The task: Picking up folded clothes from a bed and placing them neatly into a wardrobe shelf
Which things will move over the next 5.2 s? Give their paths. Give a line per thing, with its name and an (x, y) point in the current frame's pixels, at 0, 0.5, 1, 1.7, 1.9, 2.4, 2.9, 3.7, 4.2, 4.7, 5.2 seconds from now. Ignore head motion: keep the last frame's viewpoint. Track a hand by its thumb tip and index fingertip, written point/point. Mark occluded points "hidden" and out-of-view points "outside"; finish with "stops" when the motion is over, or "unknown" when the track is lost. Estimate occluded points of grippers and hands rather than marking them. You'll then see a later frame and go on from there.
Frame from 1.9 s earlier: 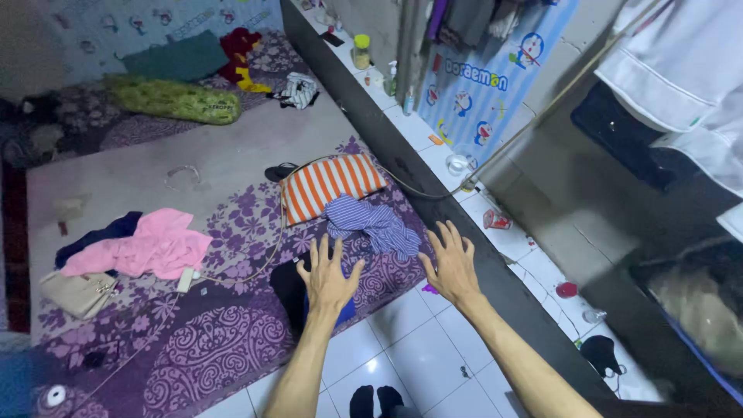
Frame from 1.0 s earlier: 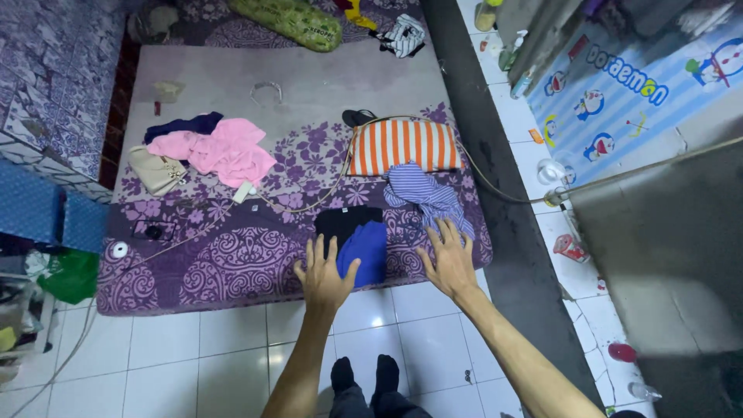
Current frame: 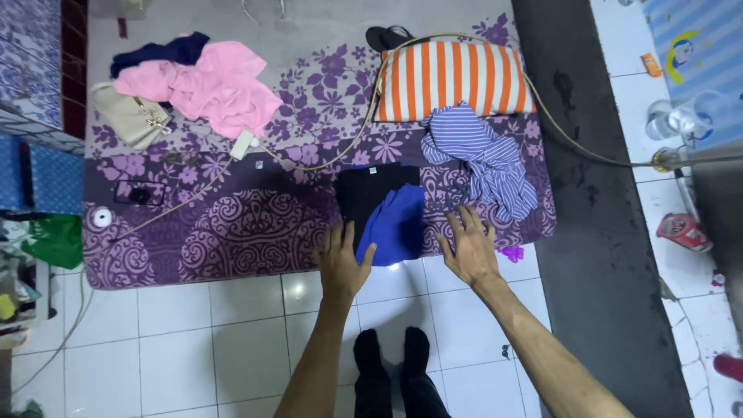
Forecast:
folded blue T-shirt: (394, 226) (394, 226) (394, 226) (394, 222) (391, 213) (383, 207) (381, 211) (381, 222) (389, 229) (400, 243) (416, 252)
left hand: (374, 247)/(353, 224) (380, 236)/(365, 218) (375, 222)/(367, 210) (380, 214)/(374, 210) (366, 209)/(363, 207) (351, 195)/(355, 207) (357, 215)/(355, 222) (358, 223)/(352, 218) (364, 228)/(355, 217) (374, 241)/(367, 217) (389, 253)/(374, 222)
right hand: (438, 235)/(446, 215) (421, 224)/(429, 209) (413, 218)/(421, 206) (404, 217)/(423, 206) (403, 207)/(412, 203) (410, 204)/(417, 202) (411, 213)/(416, 215) (397, 220)/(403, 231) (420, 220)/(421, 226) (436, 232)/(436, 210) (460, 248)/(464, 221)

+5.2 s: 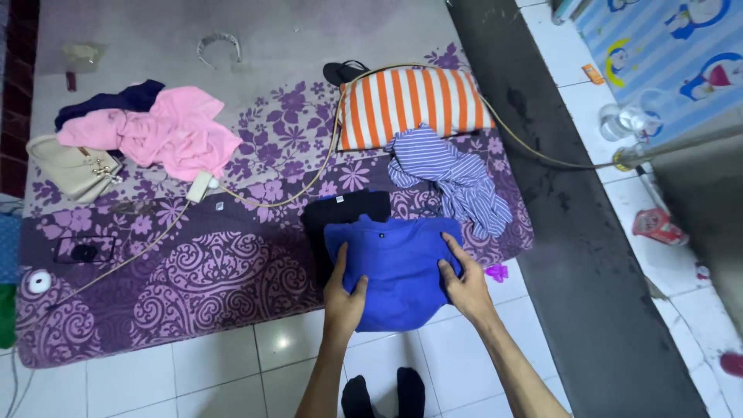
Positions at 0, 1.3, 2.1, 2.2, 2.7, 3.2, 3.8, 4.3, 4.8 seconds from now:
folded blue T-shirt: (394, 271) (554, 337) outside outside outside outside outside outside hidden
left hand: (364, 275)/(345, 242) (520, 333)/(470, 225) (733, 377)/(696, 231) (738, 372)/(709, 227) outside outside outside outside unknown
right hand: (441, 260)/(441, 231) (660, 351)/(704, 267) outside outside outside outside outside unknown

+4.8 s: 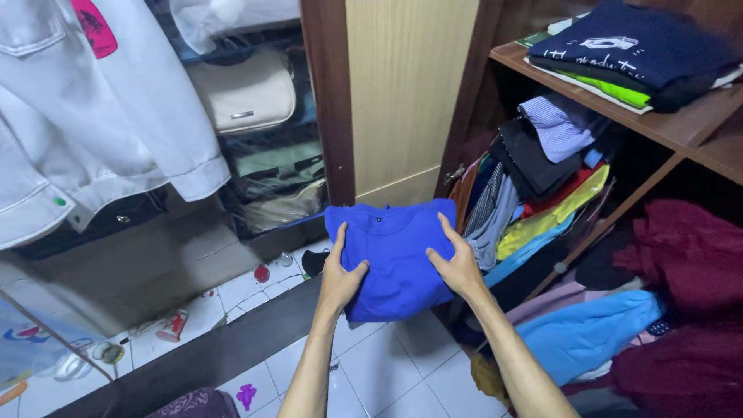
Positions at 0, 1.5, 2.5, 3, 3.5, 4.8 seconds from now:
folded blue T-shirt: (390, 259) (448, 235) (495, 161) (542, 93) (593, 19) (639, 40)
left hand: (367, 262)/(346, 220) (424, 222)/(433, 183) (466, 143)/(483, 96) (509, 77)/(528, 18) (559, 4)/outside (594, 29)/outside
right hand: (428, 251)/(437, 213) (483, 250)/(516, 222) (537, 188)/(592, 157) (591, 121)/(661, 78) (658, 33)/outside (679, 45)/outside

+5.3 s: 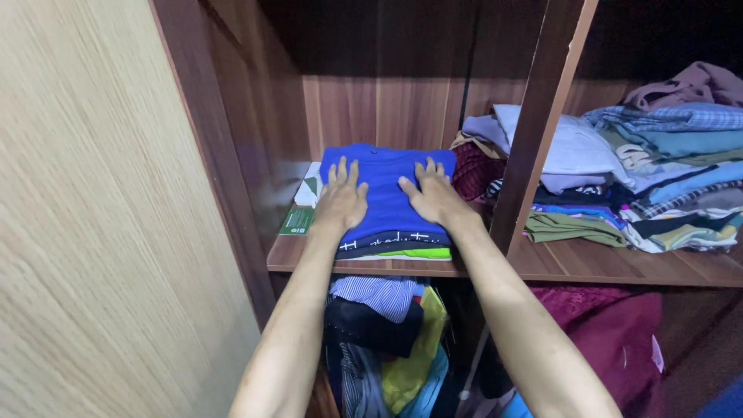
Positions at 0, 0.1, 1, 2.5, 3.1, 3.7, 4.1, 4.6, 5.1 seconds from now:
left hand: (364, 183)/(354, 163) (363, 185)/(354, 161) (353, 187)/(339, 176) (354, 210)/(355, 203) (367, 186)/(359, 180) (374, 195)/(347, 164) (371, 182)/(345, 171) (374, 190)/(352, 187) (370, 209)/(347, 201)
right hand: (400, 178)/(417, 165) (397, 181)/(416, 168) (387, 185)/(411, 180) (407, 207)/(417, 205) (385, 182)/(413, 180) (383, 183)/(419, 172) (385, 180)/(419, 175) (387, 187)/(409, 184) (402, 205)/(419, 198)

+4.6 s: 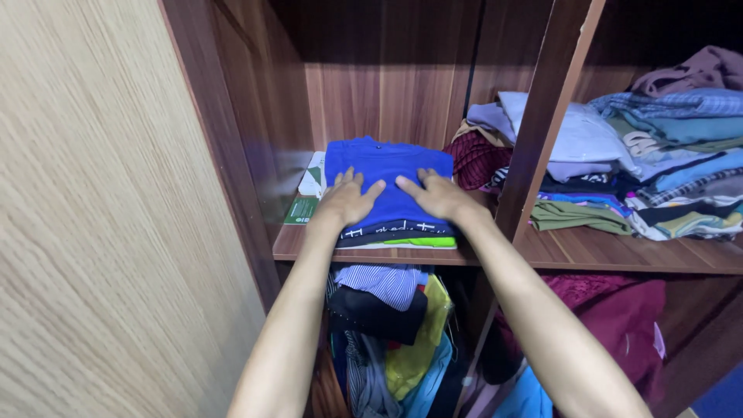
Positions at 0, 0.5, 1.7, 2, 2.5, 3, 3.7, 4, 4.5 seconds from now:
left hand: (384, 179)/(361, 175) (381, 197)/(357, 189) (384, 266)/(354, 235) (385, 298)/(358, 263) (388, 363)/(360, 325) outside/(360, 379) outside outside outside
right hand: (396, 176)/(418, 173) (412, 193)/(429, 186) (452, 251)/(458, 221) (456, 280)/(466, 247) (465, 352)/(472, 315) (472, 407)/(478, 368) outside/(453, 388) outside/(434, 395) outside/(411, 417)

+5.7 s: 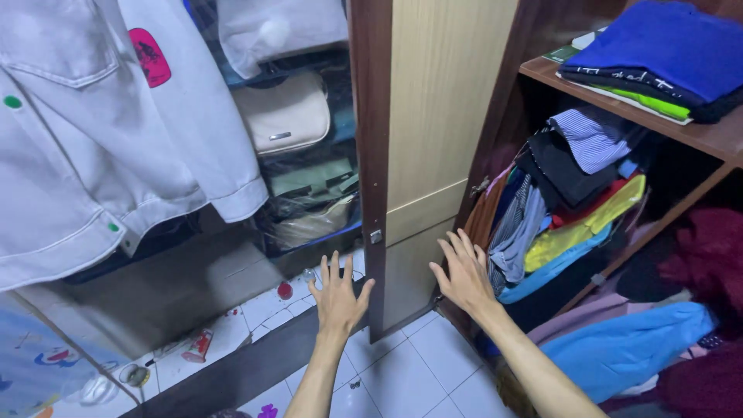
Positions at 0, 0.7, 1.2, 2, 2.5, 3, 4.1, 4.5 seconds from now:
left hand: (372, 280)/(351, 258) (327, 292)/(299, 280) (301, 320)/(266, 314) (214, 417)/outside outside outside outside outside
right hand: (431, 265)/(438, 241) (379, 262)/(377, 238) (345, 273)/(340, 249) (262, 340)/(250, 315) (211, 394)/(195, 367) outside/(157, 404) outside outside

